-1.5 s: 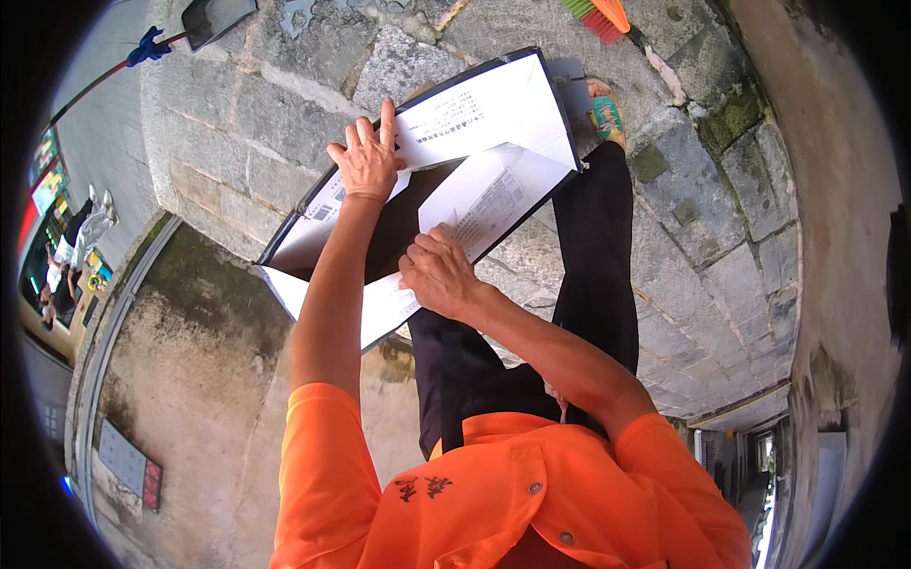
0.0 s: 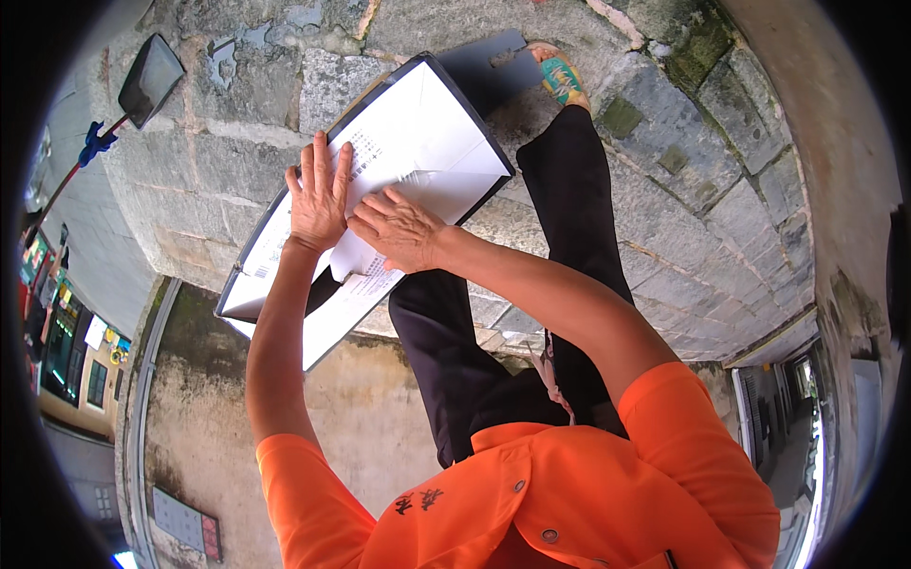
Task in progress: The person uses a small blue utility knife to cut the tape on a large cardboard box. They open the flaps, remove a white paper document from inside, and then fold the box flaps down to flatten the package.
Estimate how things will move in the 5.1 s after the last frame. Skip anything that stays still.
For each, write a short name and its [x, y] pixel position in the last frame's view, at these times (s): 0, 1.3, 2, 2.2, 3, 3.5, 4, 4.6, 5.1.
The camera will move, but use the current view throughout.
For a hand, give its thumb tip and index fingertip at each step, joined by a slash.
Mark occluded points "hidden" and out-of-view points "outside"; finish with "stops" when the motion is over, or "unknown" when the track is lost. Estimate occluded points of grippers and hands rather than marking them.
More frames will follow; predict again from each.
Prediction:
black and white cardboard box: [373, 199] [391, 198] [362, 209] [363, 214] [355, 195] [331, 194] [331, 173] [339, 165] [341, 171]
left hand: [347, 194]/[347, 143] [396, 202]/[404, 141] [421, 217]/[412, 202] [436, 202]/[418, 189] [436, 203]/[435, 214] [395, 219]/[398, 214] [407, 186]/[395, 181] [436, 206]/[434, 210] [421, 200]/[422, 203]
right hand: [387, 264]/[363, 223] [401, 266]/[405, 250] [424, 144]/[389, 109] [421, 141]/[385, 108] [426, 140]/[407, 113] [420, 158]/[413, 135] [445, 182]/[449, 154] [455, 183]/[451, 172] [447, 195]/[447, 164]

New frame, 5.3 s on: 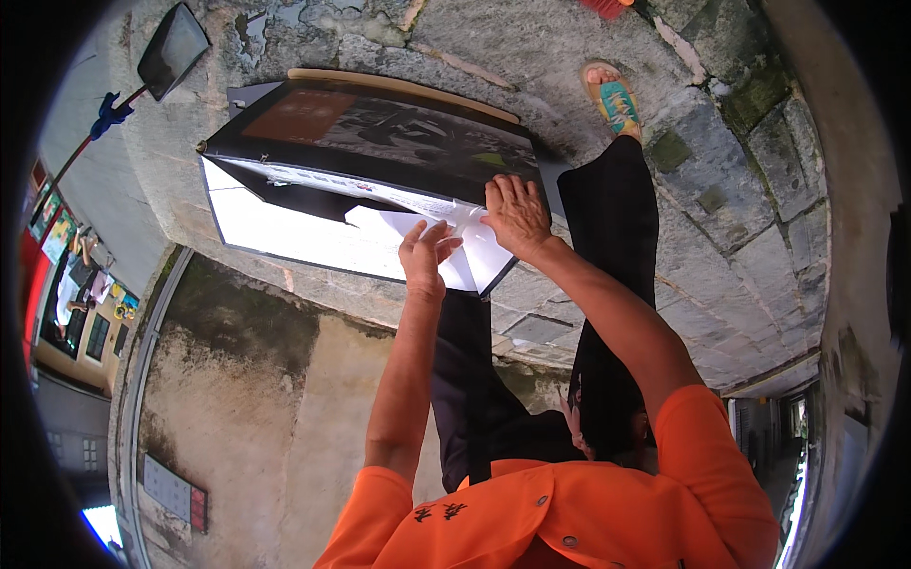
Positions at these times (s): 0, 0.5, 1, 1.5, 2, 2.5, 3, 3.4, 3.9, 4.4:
black and white cardboard box: [373, 178] [355, 184] [355, 176] [359, 179] [375, 173] [376, 191] [387, 184] [381, 184] [358, 196] [336, 222]
left hand: [445, 222]/[447, 220] [480, 199]/[466, 212] [491, 213]/[488, 216] [494, 235]/[497, 237] [525, 241]/[524, 235] [495, 320]/[489, 319] [408, 288]/[410, 291] [398, 265]/[395, 277] [326, 227]/[304, 210] [344, 281]/[326, 280]
right hand: [485, 219]/[491, 186] [493, 211]/[494, 180] [500, 208]/[500, 188] [504, 220]/[496, 194] [451, 210]/[460, 159] [460, 186]/[465, 144] [461, 184]/[460, 148] [453, 188]/[462, 144] [452, 190]/[462, 145] [444, 187]/[446, 151]

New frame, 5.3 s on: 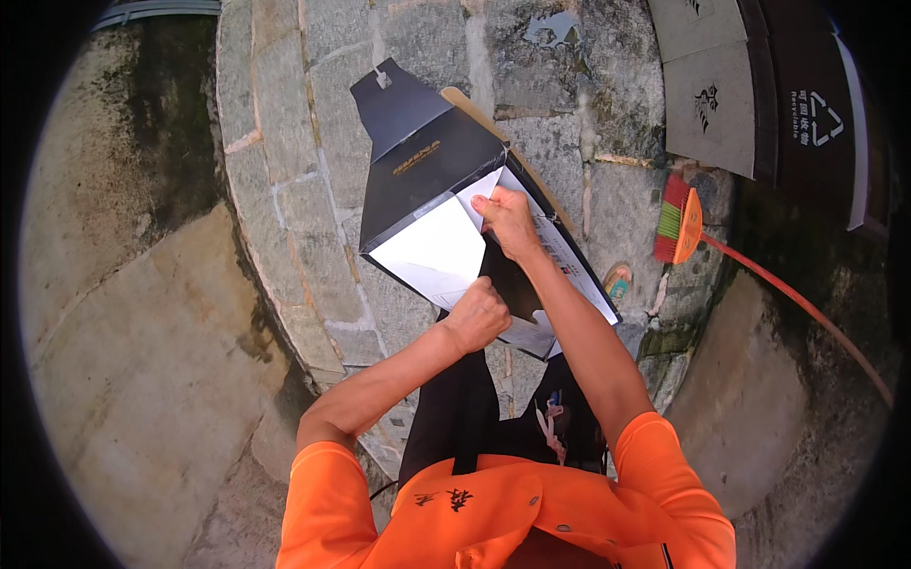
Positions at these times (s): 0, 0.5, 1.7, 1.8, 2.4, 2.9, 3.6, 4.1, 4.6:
black and white cardboard box: [470, 228] [460, 230] [479, 227] [479, 228] [452, 250] [458, 254] [513, 261] [545, 249] [540, 264]
left hand: [490, 320]/[483, 317] [487, 365]/[483, 358] [481, 331]/[480, 321] [484, 333]/[482, 322] [484, 357]/[475, 346] [442, 402]/[437, 403] [446, 424]/[454, 414] [443, 408]/[459, 395] [538, 359]/[547, 331]
right hand: [472, 199]/[471, 204] [489, 269]/[472, 248] [516, 286]/[521, 259] [512, 284]/[512, 243] [487, 262]/[478, 241] [519, 211]/[512, 201] [597, 236]/[590, 188] [640, 239]/[625, 190] [621, 263]/[603, 212]

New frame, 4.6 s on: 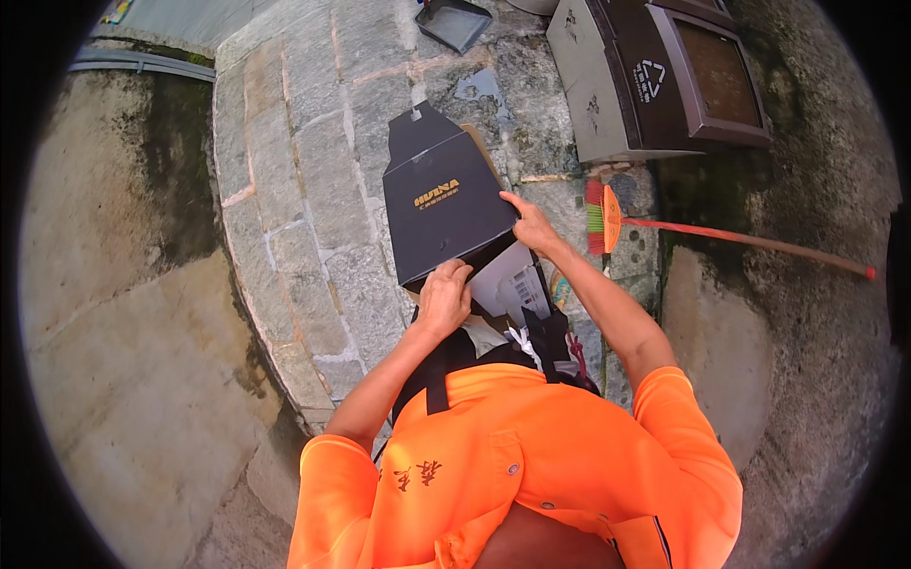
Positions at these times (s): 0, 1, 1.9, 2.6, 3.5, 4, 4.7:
black and white cardboard box: [458, 228] [457, 218] [408, 181] [391, 206] [148, 199] [224, 263] [243, 245]
left hand: [466, 289]/[467, 265] [416, 236]/[423, 204] [338, 209]/[331, 223] [393, 225]/[376, 216] [153, 399]/[140, 377] [175, 364]/[161, 354] [196, 380]/[191, 386]
right hand: [521, 225]/[501, 194] [520, 215]/[522, 202] [469, 203]/[458, 151] [430, 296]/[430, 258] [472, 226]/[470, 208] [488, 202]/[485, 189] [511, 183]/[515, 153]

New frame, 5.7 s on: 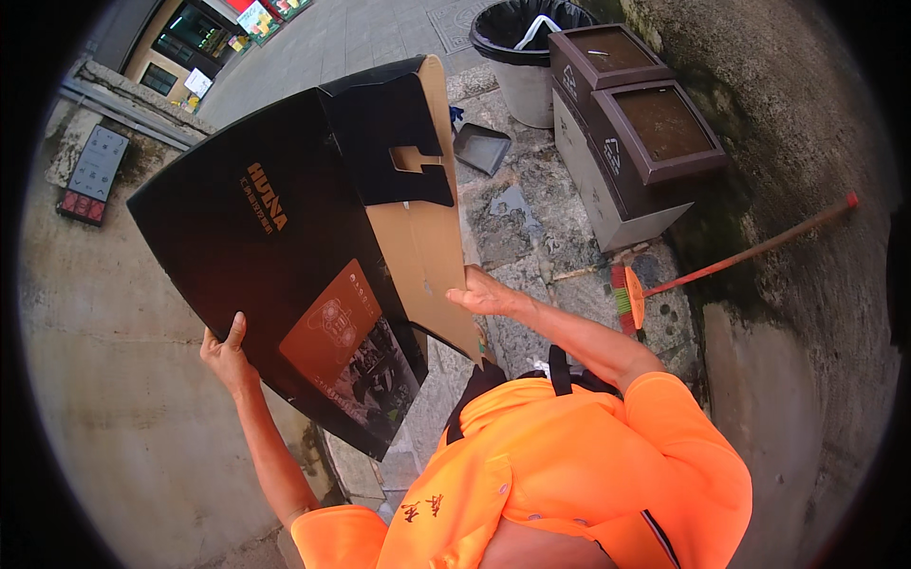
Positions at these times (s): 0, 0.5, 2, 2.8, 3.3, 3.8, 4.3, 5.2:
black and white cardboard box: [320, 249] [354, 274] [411, 307] [463, 339] [478, 347] [293, 293] [267, 252] [445, 233]
left hand: [239, 313]/[228, 304] [338, 353]/[321, 345] [384, 357]/[383, 339] [421, 356]/[402, 356] [436, 368]/[437, 362] [337, 379]/[328, 367] [310, 395]/[288, 376] [359, 386]/[356, 379]
right hand: [450, 293]/[435, 276] [451, 318]/[444, 307] [479, 286]/[451, 240] [537, 320]/[533, 316] [544, 364]/[538, 348] [532, 324]/[522, 305] [466, 229]/[467, 200] [528, 243]/[519, 240]

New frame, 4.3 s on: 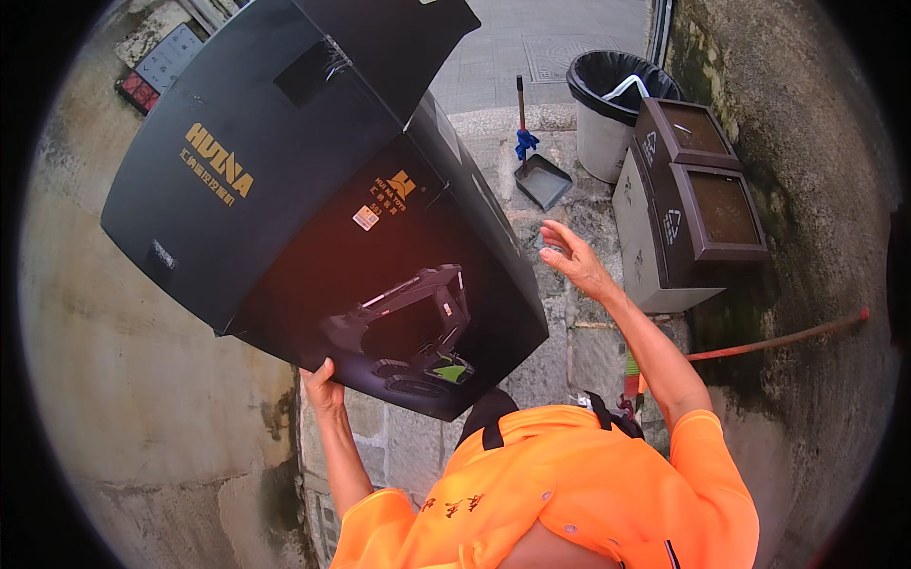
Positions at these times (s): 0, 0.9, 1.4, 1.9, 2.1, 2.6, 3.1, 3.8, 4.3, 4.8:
black and white cardboard box: [335, 206] [523, 247] [473, 328] [481, 359] [467, 349] [472, 352] [446, 328] [387, 228] [378, 136] [421, 93]
orange broom with red and green bristles: [733, 350] [733, 350] [733, 350] [733, 350] [733, 350] [748, 348] [689, 397] [571, 224] [540, 155] [524, 138]
left hand: [330, 362]/[310, 336] [392, 368]/[390, 360] [410, 373]/[403, 367] [410, 429]/[404, 418] [420, 431]/[409, 427] [465, 455]/[452, 458] [455, 422]/[441, 425] [366, 284]/[361, 284] [355, 174]/[349, 173] [387, 112]/[384, 111]
right hand: [544, 250]/[546, 224] [580, 281]/[571, 276] [580, 342]/[575, 340] [688, 402]/[683, 403] [712, 397]/[708, 396] [756, 352]/[755, 345] [687, 404]/[690, 407] [571, 235]/[571, 238] [538, 160]/[540, 160] [525, 147]/[519, 147]

